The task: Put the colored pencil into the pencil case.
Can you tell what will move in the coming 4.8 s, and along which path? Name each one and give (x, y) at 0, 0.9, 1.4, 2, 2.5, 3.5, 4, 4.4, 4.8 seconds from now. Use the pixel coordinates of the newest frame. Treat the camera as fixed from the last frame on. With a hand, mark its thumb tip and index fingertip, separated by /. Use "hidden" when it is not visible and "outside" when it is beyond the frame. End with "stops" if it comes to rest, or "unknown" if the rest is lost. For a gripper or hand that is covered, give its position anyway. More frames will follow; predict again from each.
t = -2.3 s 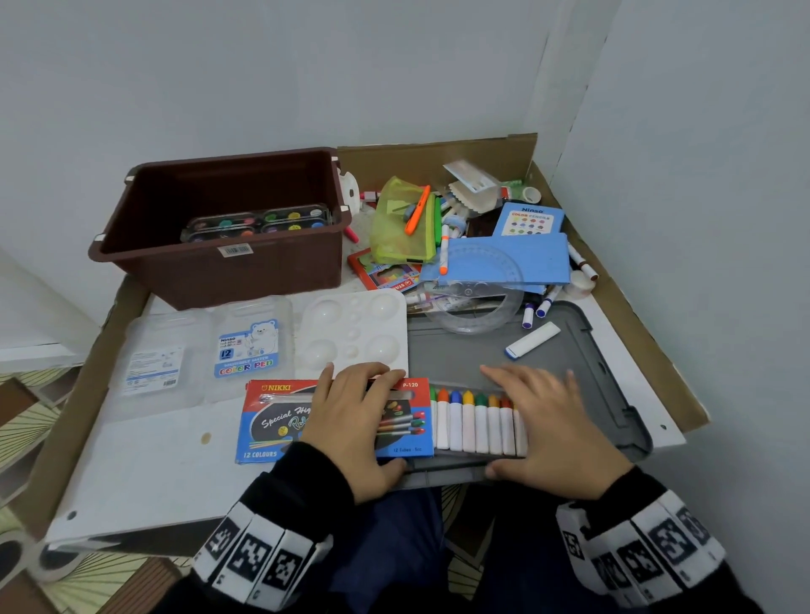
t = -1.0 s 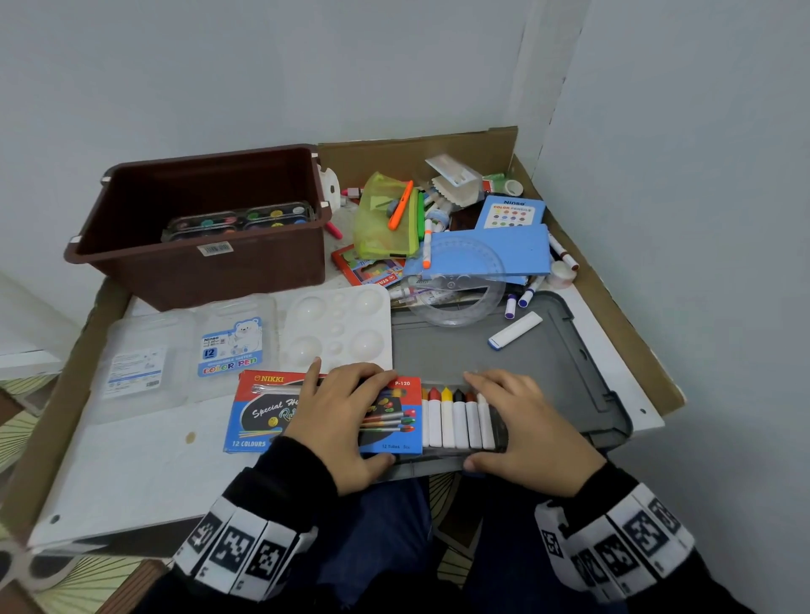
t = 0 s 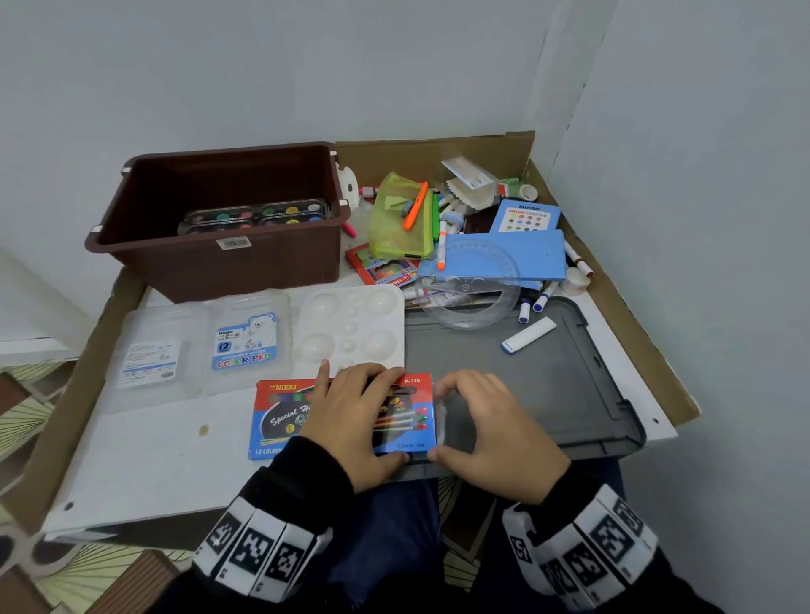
red and blue watercolour box: (342, 417) (350, 391) (471, 314) (480, 331) (480, 335) (465, 305) (278, 192) (214, 133) (240, 206)
left hand: (412, 454)/(402, 364) (378, 392)/(370, 334) (451, 327)/(447, 288) (452, 251)/(465, 241) (450, 263)/(463, 256) (416, 311)/(425, 276) (234, 182)/(248, 149) (171, 103)/(195, 85) (225, 181)/(247, 175)
right hand: (427, 449)/(433, 396) (408, 387)/(416, 351) (497, 275)/(511, 225) (528, 279)/(532, 251) (533, 276)/(530, 267) (513, 275)/(543, 248) (409, 161)/(384, 161) (328, 143)/(331, 128) (326, 170)/(331, 147)

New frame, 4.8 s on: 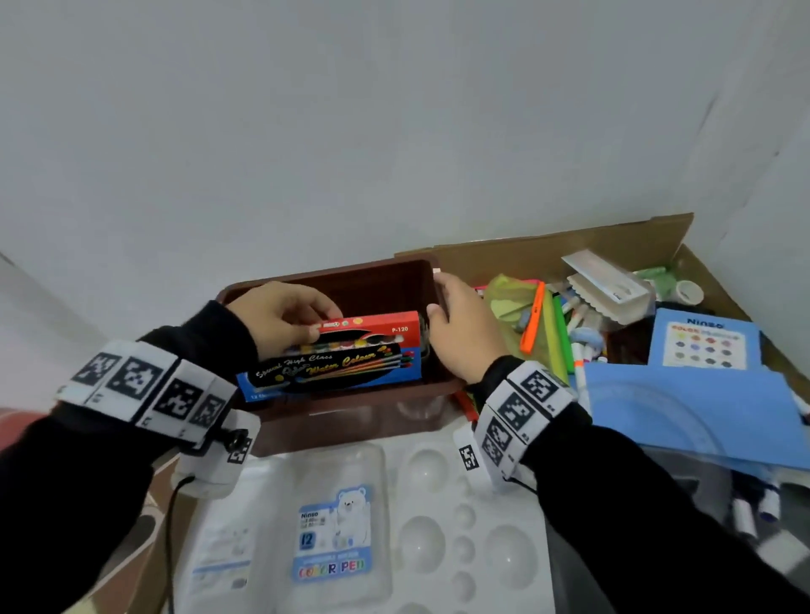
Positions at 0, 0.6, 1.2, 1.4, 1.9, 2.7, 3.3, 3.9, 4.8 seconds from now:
red and blue watercolour box: (332, 358) (347, 383) (355, 385) (351, 386) (354, 384) (359, 389) hidden hidden hidden
blue pencil box with open window: (690, 413) (690, 413) (690, 413) (690, 413) (690, 413) (690, 413) (670, 409) outside outside
left hand: (316, 331)/(341, 323) (343, 356)/(364, 350) (351, 365)/(372, 354) (339, 362)/(364, 367) (348, 380)/(376, 356) (415, 383)/(411, 392) (406, 379)/(399, 378) (526, 456)/(522, 411) outside
right hand: (431, 299)/(435, 266) (435, 302)/(433, 268) (435, 302)/(431, 270) (436, 302)/(430, 270) (436, 302)/(431, 272) (436, 311)/(431, 281) (780, 445)/outside outside outside

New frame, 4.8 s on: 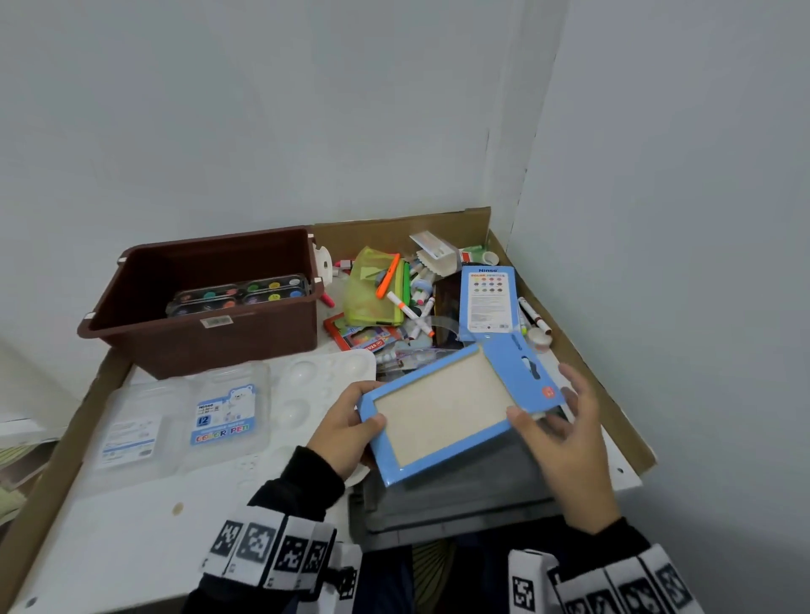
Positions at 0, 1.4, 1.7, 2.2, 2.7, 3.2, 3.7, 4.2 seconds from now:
blue pencil box with open window: (458, 408) (453, 453) (449, 453) (432, 447) (426, 445) stops
blue Ninso colour pencil box with printed label: (489, 301) (489, 301) (489, 301) (489, 301) (489, 301) (489, 301) (488, 299) (442, 300)
left hand: (380, 411)/(388, 393) (361, 452)/(377, 414) (356, 448)/(379, 421) (397, 478)/(379, 415) (399, 478)/(382, 416) (413, 393)/(418, 364) (401, 391)/(405, 373) (414, 322)/(407, 314)
right hand: (511, 406)/(552, 363) (526, 450)/(532, 440) (518, 449)/(522, 440) (499, 441)/(504, 431) (497, 438)/(502, 427) (514, 340)/(520, 337) (506, 321)/(511, 303) (474, 319)/(479, 299)

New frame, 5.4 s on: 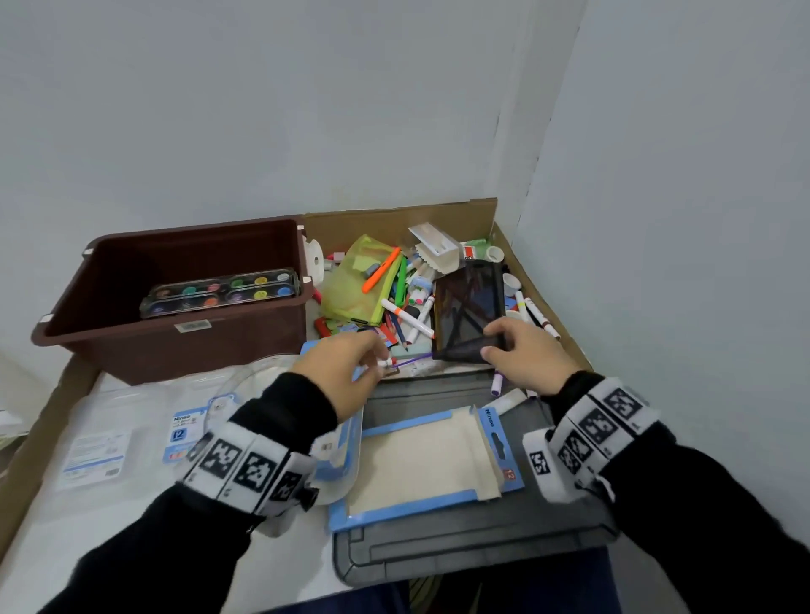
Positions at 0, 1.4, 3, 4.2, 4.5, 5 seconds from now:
blue Ninso colour pencil box with printed label: (335, 437) (327, 414) stops
black tablet: (470, 311) (402, 270) (419, 279) stops
brown colored pencil: hidden (511, 348) (539, 304) (437, 475) (413, 495) (432, 503)
yellow colored pencil: hidden (441, 318) (445, 336) (357, 377) (349, 405) (420, 430)
left hand: (382, 361)/(387, 354) (386, 309)/(372, 299) (445, 345)/(449, 344) (352, 355)/(350, 346) (342, 380)/(339, 371) (432, 406)/(439, 398)
right hand: (482, 348)/(480, 330) (497, 312)/(478, 310) (540, 286)/(542, 291) (469, 459)/(469, 457) (458, 470)/(436, 468) (486, 470)/(470, 458)

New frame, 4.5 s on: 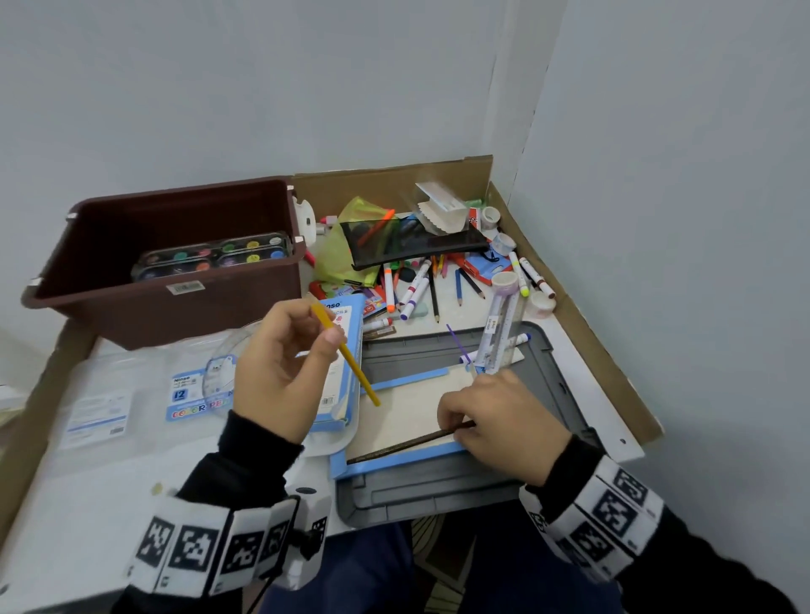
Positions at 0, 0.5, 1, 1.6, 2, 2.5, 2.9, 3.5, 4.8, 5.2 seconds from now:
brown colored pencil: (411, 443) (430, 450) (474, 451) stops
yellow colored pencil: (346, 353) (416, 378) (443, 431) (424, 445) (418, 451) stops
purple paintbrush: (461, 351) (461, 351) (461, 351) (461, 351) (461, 351) (476, 378) (459, 328) (406, 342) stops
left hand: (338, 329)/(335, 319) (428, 356)/(434, 346) (430, 426)/(444, 411) (379, 465)/(399, 433) (380, 468)/(396, 442) (381, 458)/(397, 438) (407, 403)/(414, 398) (430, 276)/(441, 286) (432, 305)/(441, 310) (446, 299)/(454, 303)
right hand: (454, 418)/(433, 417) (482, 418)/(466, 408) (518, 412)/(506, 405) (467, 456)/(453, 424) (467, 455)/(450, 438) (496, 420)/(507, 427) (502, 363)/(506, 371) (441, 321)/(422, 318) (529, 265)/(524, 264) (530, 260)/(523, 264)

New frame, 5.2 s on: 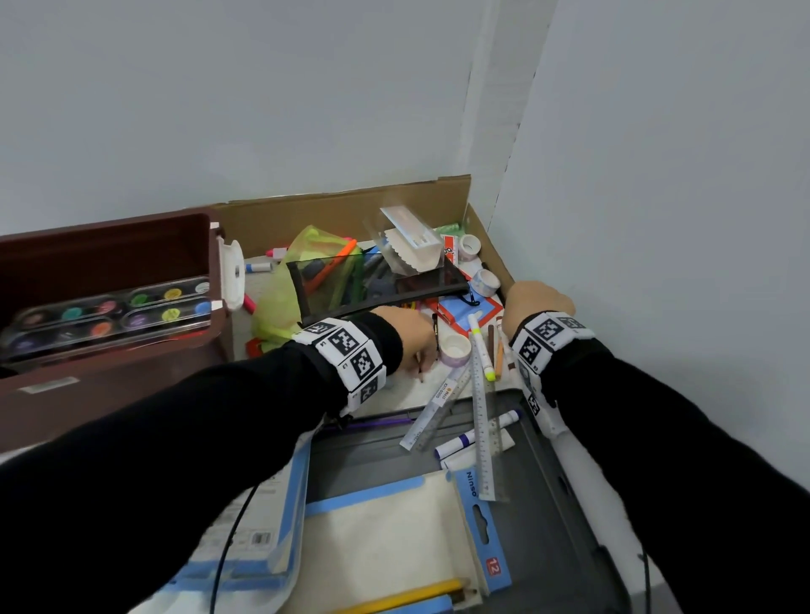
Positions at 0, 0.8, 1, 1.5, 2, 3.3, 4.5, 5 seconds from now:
black colored pencil: (418, 357) (378, 326) (357, 349) (319, 426) (332, 454) outside (438, 523) (420, 578)
black colored pencil: hidden hidden hidden (508, 329) (518, 325) (362, 610) outside outside
left hand: (418, 363)/(428, 364) (374, 275)/(383, 271) (346, 300)/(354, 293) (292, 369)/(294, 364) (316, 390)/(312, 385) (94, 559)/(53, 577) (419, 524)/(446, 502) (379, 581)/(411, 541)
right hand: (519, 307)/(511, 311) (523, 320)/(517, 322) (526, 326)/(522, 331) (534, 344)/(535, 349) (554, 318)/(579, 337) (456, 578)/(437, 549) (480, 606)/(484, 567) (482, 602)/(465, 553)

